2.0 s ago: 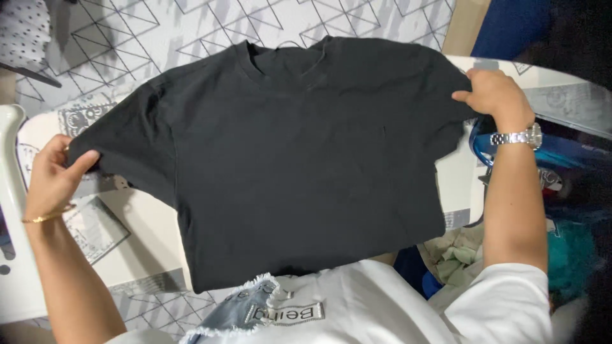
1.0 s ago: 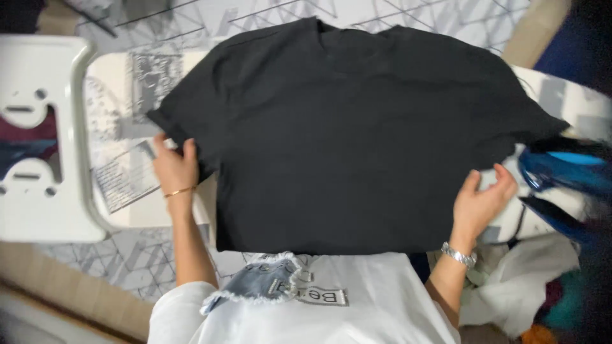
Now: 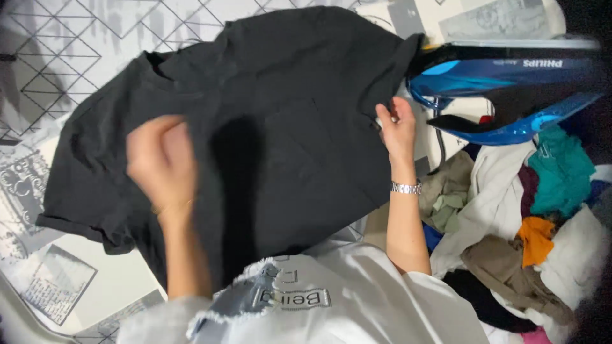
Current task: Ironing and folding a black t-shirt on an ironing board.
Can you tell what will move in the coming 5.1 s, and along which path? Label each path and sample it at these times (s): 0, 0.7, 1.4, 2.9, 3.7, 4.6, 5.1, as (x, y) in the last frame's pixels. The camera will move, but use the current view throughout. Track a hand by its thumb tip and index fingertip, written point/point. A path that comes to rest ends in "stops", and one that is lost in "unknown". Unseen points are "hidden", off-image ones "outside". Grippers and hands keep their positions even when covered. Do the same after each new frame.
black t-shirt: (244, 153) (216, 143) (210, 145) (218, 139) (210, 141) (207, 138) (203, 138)
left hand: (176, 134)/(178, 130) (392, 49)/(397, 37) (391, 36)/(391, 30) (394, 23)/(394, 17) (383, 22)/(385, 17) (388, 24)/(388, 18) (388, 26)/(389, 21)
right hand: (385, 106)/(389, 101) (376, 120)/(383, 112) (366, 116)/(375, 109) (391, 113)/(391, 128) (370, 106)/(377, 103) (370, 115)/(379, 119) (356, 127)/(362, 115)

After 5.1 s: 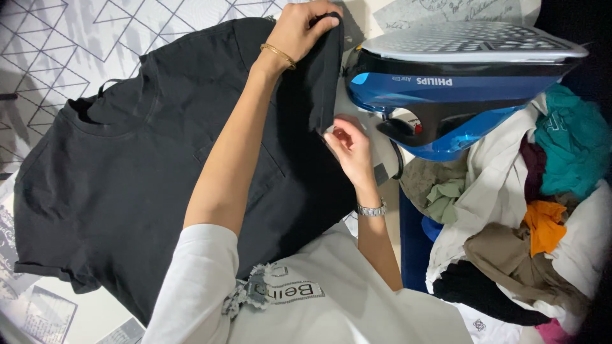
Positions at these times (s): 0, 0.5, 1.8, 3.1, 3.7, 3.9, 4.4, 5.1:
black t-shirt: (170, 182) (171, 182) (175, 178) (173, 194) (153, 202) (154, 196) (163, 192) (139, 199)
blue Philips steam iron: (454, 88) (454, 88) (454, 88) (454, 88) (384, 29) (363, 62) (490, 23) (440, 57)
left hand: (337, 20)/(338, 11) (330, 17)/(331, 11) (345, 15)/(343, 7) outside (198, 41)/(187, 30) (202, 37)/(190, 27) (338, 55)/(318, 42) (289, 32)/(292, 22)
right hand: (327, 136)/(332, 122) (334, 126)/(338, 119) (338, 129)/(345, 116) (379, 146)/(412, 126) (409, 79)/(416, 64) (402, 97)/(415, 111) (516, 85)/(513, 52) (390, 138)/(402, 134)

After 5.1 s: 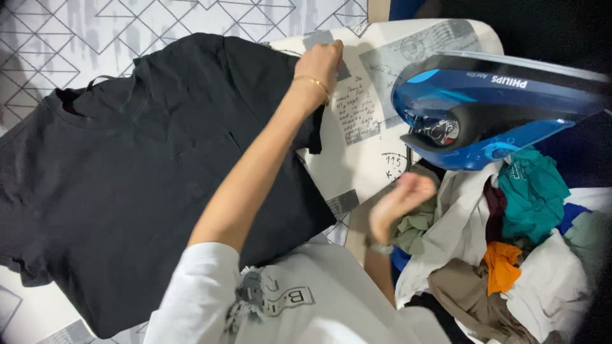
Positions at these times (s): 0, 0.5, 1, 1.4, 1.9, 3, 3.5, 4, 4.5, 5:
black t-shirt: (153, 186) (150, 184) (145, 186) (147, 178) (141, 177) (130, 187) (122, 179) (88, 194) (88, 194) (146, 198)
blue Philips steam iron: (488, 107) (488, 107) (488, 107) (488, 107) (488, 107) (488, 107) (488, 107) (466, 137) (463, 101) (305, 121)
left hand: (330, 63)/(335, 55) (330, 53)/(330, 51) (329, 60)/(334, 51) (327, 56)/(342, 60) (326, 67)/(329, 58) (230, 56)/(221, 49) (219, 45)/(213, 42) (239, 196)/(236, 191) (161, 139)/(153, 130) (223, 73)/(217, 60)
right hand: (405, 172)/(413, 171) (322, 131)/(314, 127) (321, 136)/(327, 136) (313, 150)/(322, 135) (318, 150)/(325, 155) (300, 122)/(308, 93) (299, 86)/(323, 57) (405, 172)/(439, 164) (477, 129)/(483, 122) (309, 114)/(334, 125)

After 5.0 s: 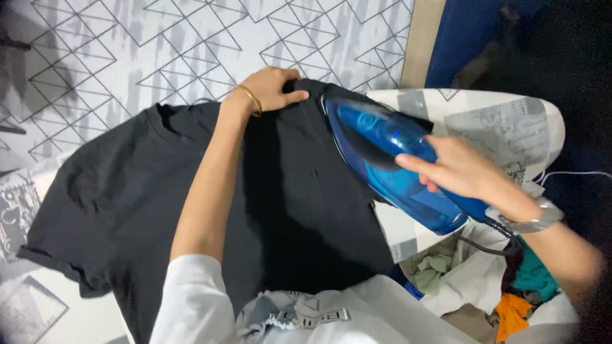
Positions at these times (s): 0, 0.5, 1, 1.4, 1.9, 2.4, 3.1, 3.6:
black t-shirt: (229, 215) (230, 200) (219, 193) (219, 193) (219, 193) (219, 193) (219, 193) (225, 180)
blue Philips steam iron: (397, 161) (408, 146) (454, 124) (471, 103) (400, 161) (419, 196) (489, 153) (521, 154)
left hand: (306, 94)/(299, 77) (303, 71)/(291, 69) (300, 112)/(289, 109) (348, 207)/(363, 192) (342, 204)/(352, 193) (334, 202)/(330, 201) (188, 218)/(187, 220) (381, 162)/(386, 150)
right hand: (407, 157)/(425, 170) (414, 144)/(439, 162) (466, 111)/(475, 130) (472, 101)/(492, 114) (399, 160)/(424, 175) (430, 213)/(440, 202) (494, 137)/(505, 164) (540, 156)/(545, 172)

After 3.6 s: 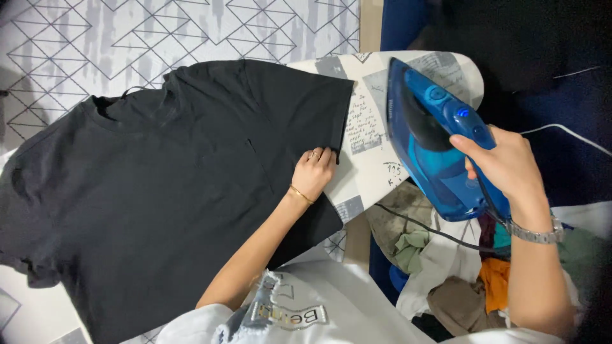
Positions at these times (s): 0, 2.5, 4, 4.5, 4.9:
black t-shirt: (177, 201) (236, 91) (183, 44) (185, 45) (166, 45)
blue Philips steam iron: (442, 139) (240, 118) (58, 41) stops
left hand: (328, 164)/(331, 152) (88, 136)/(93, 118) (58, 77)/(61, 70) (72, 87)/(78, 87) (75, 110)/(74, 102)
right hand: (453, 136)/(462, 150) (382, 155)/(380, 144) (148, 120)/(145, 111) (160, 129)/(156, 123) (141, 142)/(141, 141)

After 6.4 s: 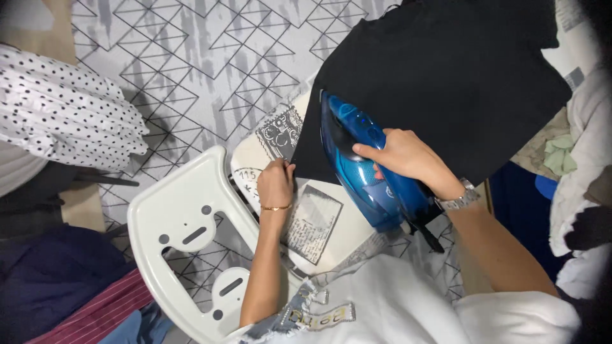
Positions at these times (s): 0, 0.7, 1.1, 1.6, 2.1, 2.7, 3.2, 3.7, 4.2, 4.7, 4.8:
black t-shirt: (435, 100) (400, 91) (393, 104) (393, 104) (393, 104) (393, 104) (393, 104) (393, 104) (393, 104) (451, 65) (465, 57)
blue Philips steam iron: (371, 162) (338, 163) (321, 202) (304, 193) (332, 232) (490, 107) outside outside outside outside outside
left hand: (292, 166)/(286, 169) (290, 167)/(277, 166) (227, 184)/(214, 178) (224, 189)/(219, 184) (215, 195)/(222, 191) (274, 190)/(264, 175) (303, 203)/(294, 177) (313, 185)/(304, 175) (386, 50)/(376, 43) (391, 17)/(378, 14) (399, 12)/(391, 6)
right hand: (356, 151)/(376, 157) (346, 151)/(368, 168) (332, 206)/(353, 203) (315, 179)/(346, 194) (331, 247)/(353, 235) (532, 142)/(526, 144) outside (533, 108)/(535, 117) (505, 58)/(520, 82) (510, 68)/(529, 90) (517, 96)/(532, 111)

